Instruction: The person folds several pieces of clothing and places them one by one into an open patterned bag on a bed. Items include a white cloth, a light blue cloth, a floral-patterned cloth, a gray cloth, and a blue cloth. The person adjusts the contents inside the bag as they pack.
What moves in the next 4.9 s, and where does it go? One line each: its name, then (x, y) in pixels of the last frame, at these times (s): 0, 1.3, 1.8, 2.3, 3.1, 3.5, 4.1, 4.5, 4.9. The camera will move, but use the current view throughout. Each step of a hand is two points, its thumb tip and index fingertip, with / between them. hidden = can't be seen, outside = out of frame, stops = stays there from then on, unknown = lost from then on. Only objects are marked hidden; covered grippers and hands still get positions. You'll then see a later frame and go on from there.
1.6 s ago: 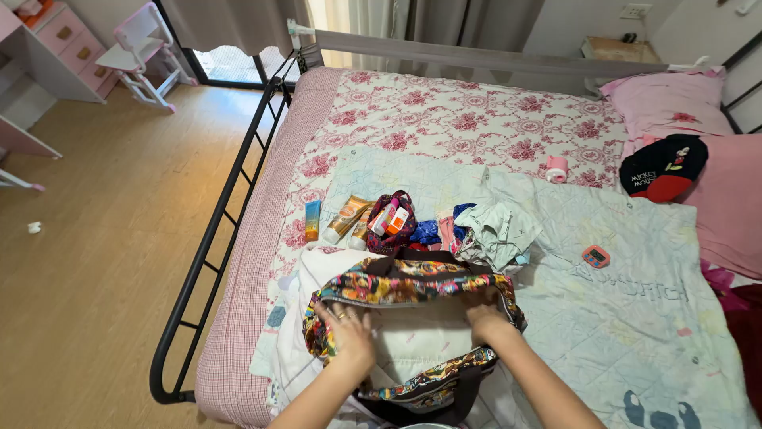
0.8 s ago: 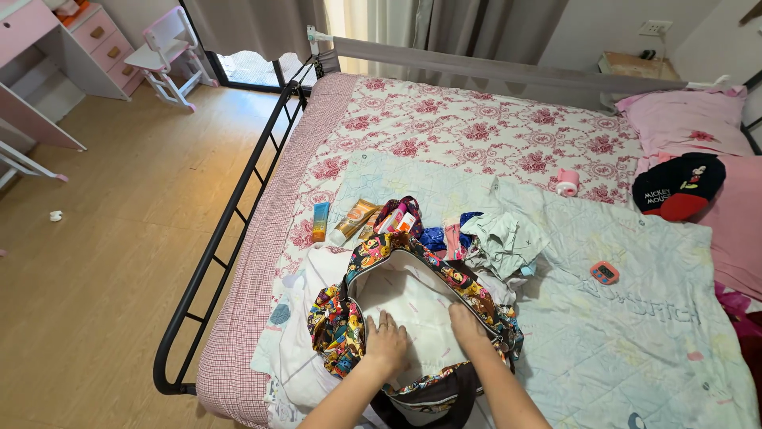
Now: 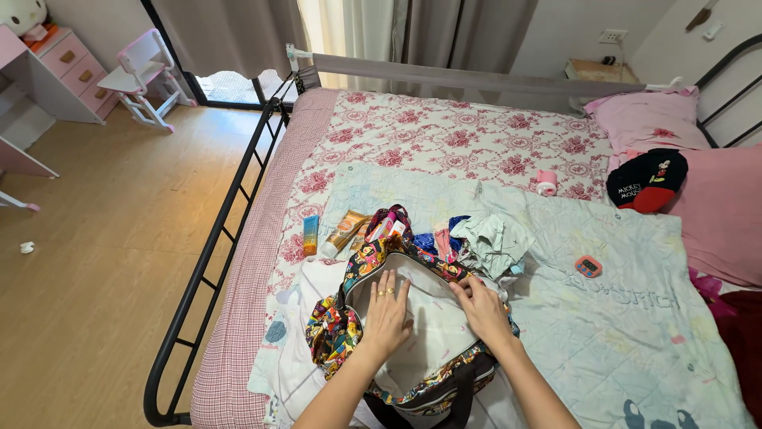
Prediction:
colorful patterned bag: (413, 330) (411, 339) (412, 336) (411, 330) (412, 315) (416, 306) (416, 333) stops
greenish-white cloth: (493, 243) (493, 243) (493, 243) (493, 243) (493, 243) (502, 232) (511, 218) (446, 262) (408, 285)
left hand: (409, 323)/(406, 278) (378, 344)/(384, 291) (419, 378)/(428, 341) (428, 365)/(413, 340) (479, 252)/(485, 244) (482, 248)/(485, 243) (476, 251)/(470, 241) (423, 251)/(422, 252) (412, 292)/(406, 289)
right hand: (454, 285)/(461, 287) (481, 355)/(469, 305) (450, 342)/(445, 299) (457, 366)/(443, 314) (496, 252)/(498, 240) (488, 244)/(492, 219) (544, 205)/(536, 199) (493, 252)/(481, 244) (430, 288)/(443, 266)

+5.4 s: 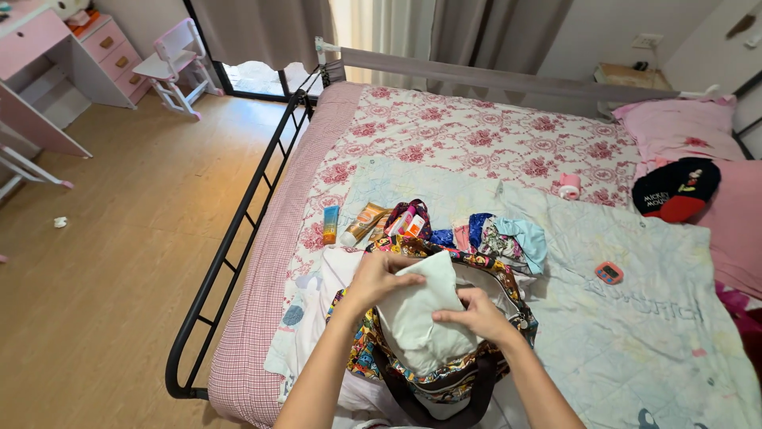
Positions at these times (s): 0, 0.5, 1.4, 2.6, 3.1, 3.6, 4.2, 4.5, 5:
greenish-white cloth: (425, 312) (434, 308) (423, 296) (431, 293) (434, 302) (440, 297) (435, 294) (438, 296) (423, 325)
left hand: (425, 281)/(424, 265) (418, 316)/(428, 282) (401, 273)/(392, 260) (439, 283)/(433, 259) (422, 271)/(416, 248) (394, 265)/(403, 268) (421, 278)/(427, 273) (426, 267)/(419, 261) (373, 319)/(370, 279)
right hand: (438, 319)/(436, 309) (449, 317)/(447, 295) (433, 295)/(431, 277) (445, 295)/(445, 285) (461, 333)/(461, 294) (441, 269)/(433, 277) (442, 265)/(451, 246) (452, 292)/(444, 280) (446, 322)/(432, 310)

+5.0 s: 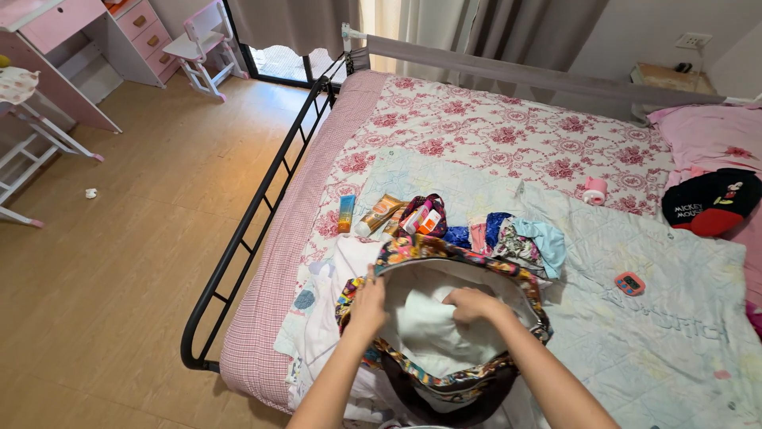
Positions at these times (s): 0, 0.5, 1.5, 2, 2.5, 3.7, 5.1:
colorful patterned bag: (444, 324) (441, 321) (431, 299) (435, 316) (431, 329) (418, 310) (429, 309)
folded white cloth with pink marks: (464, 346) (464, 346) (464, 346) (441, 303) (434, 329) (416, 310) (444, 312)
left hand: (381, 313)/(381, 273) (372, 323)/(376, 275) (364, 307)/(367, 258) (412, 300)/(413, 273) (390, 317)/(388, 303) (380, 327)/(388, 298) (371, 294)/(380, 255)
right hand: (455, 321)/(442, 308) (372, 305)/(365, 278) (371, 305)/(371, 273) (479, 352)/(460, 299) (474, 364)/(466, 319) (439, 338)/(434, 302) (378, 317)/(376, 283)

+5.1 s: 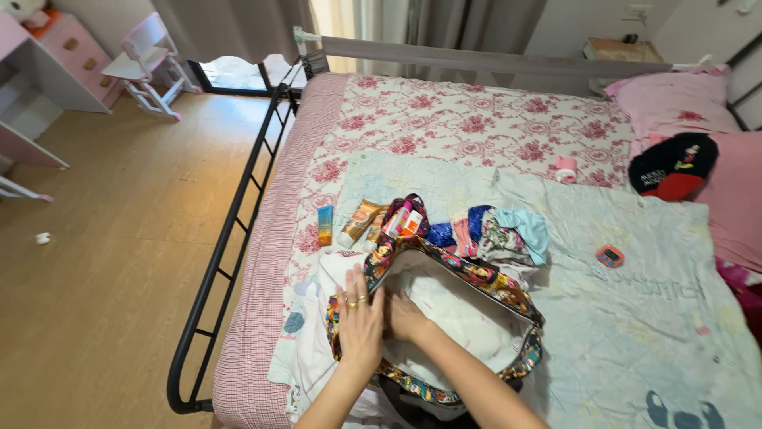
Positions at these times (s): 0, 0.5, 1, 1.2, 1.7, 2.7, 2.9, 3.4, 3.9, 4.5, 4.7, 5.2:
colorful patterned bag: (435, 327) (439, 316) (430, 320) (421, 325) (418, 325) (418, 325) (413, 323) (421, 325) (439, 307) stops
light blue cloth: (526, 229) (526, 229) (526, 229) (526, 229) (526, 229) (526, 229) (526, 229) (526, 229) (526, 229) (531, 218) (534, 215) (512, 262)
left hand: (372, 318)/(376, 276) (349, 333)/(359, 282) (347, 331)/(355, 287) (351, 329)/(357, 285) (404, 319)/(409, 296) (400, 311)/(401, 280) (427, 311)/(433, 283) (425, 291)/(435, 273) (547, 274)/(547, 253) (532, 256)/(534, 243) (531, 251)/(533, 236) (505, 233)/(500, 218)
right hand: (381, 335)/(373, 299) (375, 334)/(363, 294) (383, 339)/(367, 293) (397, 356)/(378, 308) (464, 381)/(461, 327) (460, 360)/(464, 310) (484, 326)/(483, 309) (510, 323)/(510, 296) (542, 262)/(542, 254) (543, 251)/(542, 237) (541, 231)/(544, 224) (520, 235)/(516, 200)

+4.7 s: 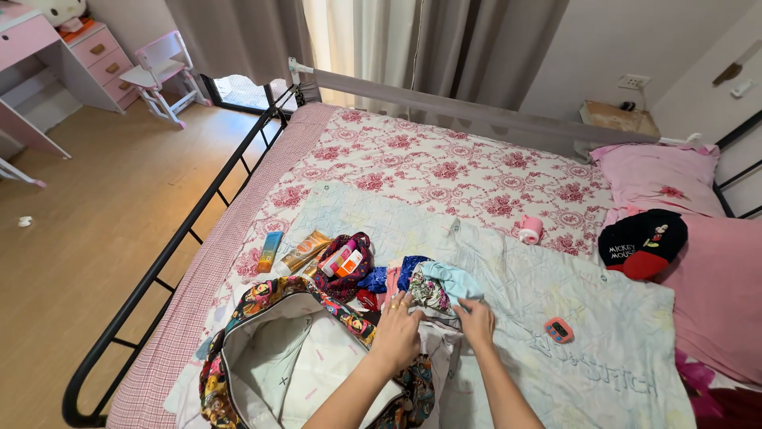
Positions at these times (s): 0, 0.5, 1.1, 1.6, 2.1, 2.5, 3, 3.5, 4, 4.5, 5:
colorful patterned bag: (316, 360) (316, 360) (316, 360) (316, 360) (316, 360) (316, 360) (316, 391) (307, 389) (300, 383) (290, 379) (272, 386)
light blue cloth: (454, 284) (369, 345) (286, 371) (302, 364) (291, 355) (284, 393) (288, 362) (282, 367) (254, 360) (284, 335) (270, 343)
left hand: (412, 333)/(419, 315) (355, 314)/(358, 294) (265, 356)/(259, 336) (298, 339)/(284, 321) (261, 348)/(281, 343) (264, 394)/(270, 360) (206, 392)/(223, 340) (194, 394)/(205, 366) (202, 391)/(214, 356) (196, 389)/(219, 339) (194, 388)/(216, 341)
right hand: (452, 304)/(459, 297) (353, 323)/(363, 279) (311, 379)/(320, 353) (305, 362)/(303, 352) (300, 371)/(304, 343) (269, 405)/(278, 368) (286, 362)/(282, 354) (262, 367)/(265, 359) (235, 391)/(246, 355) (252, 385)/(250, 351) (236, 389)/(226, 351)

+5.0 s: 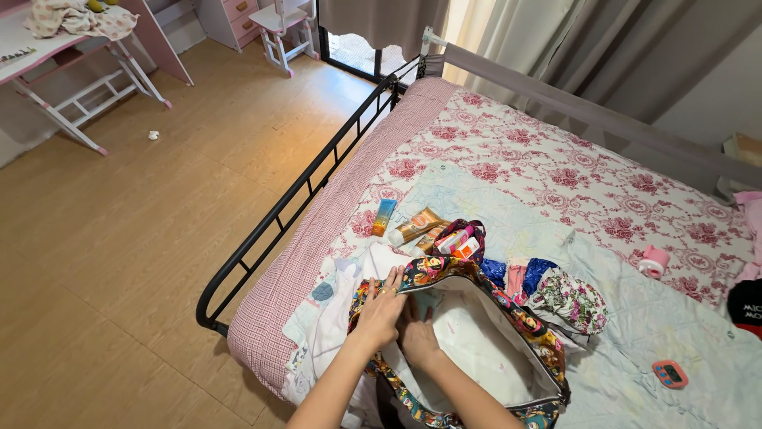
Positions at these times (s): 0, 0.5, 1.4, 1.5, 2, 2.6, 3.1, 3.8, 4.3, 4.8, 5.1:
colorful patterned bag: (460, 346) (464, 355) (464, 355) (463, 358) (459, 354) (465, 351) (444, 350) (486, 337) (487, 328) (474, 337) (474, 337)
light blue cloth: (424, 304) (419, 307) (407, 314) stops
floral-patterned cloth: (570, 300) (570, 300) (570, 300) (570, 300) (570, 300) (570, 300) (570, 300) (588, 302) (584, 296) (623, 294) (607, 322)
left hand: (388, 326)/(406, 292) (437, 337)/(437, 317) (452, 326)/(457, 295) (458, 326)/(461, 285) (401, 347)/(409, 324) (421, 353)/(418, 345) (471, 363)/(463, 351) (566, 320)/(568, 316) (572, 311)/(575, 307) (601, 326)/(600, 316) (638, 333)/(613, 323)
right hand: (396, 335)/(390, 300) (461, 387)/(457, 341) (464, 426)/(467, 372) outside/(466, 385) (432, 360)/(430, 317) (432, 345)/(431, 318) (485, 379)/(487, 349) (572, 327)/(575, 311) (554, 320)/(552, 291) (629, 303)/(635, 290) (638, 331)/(633, 310)

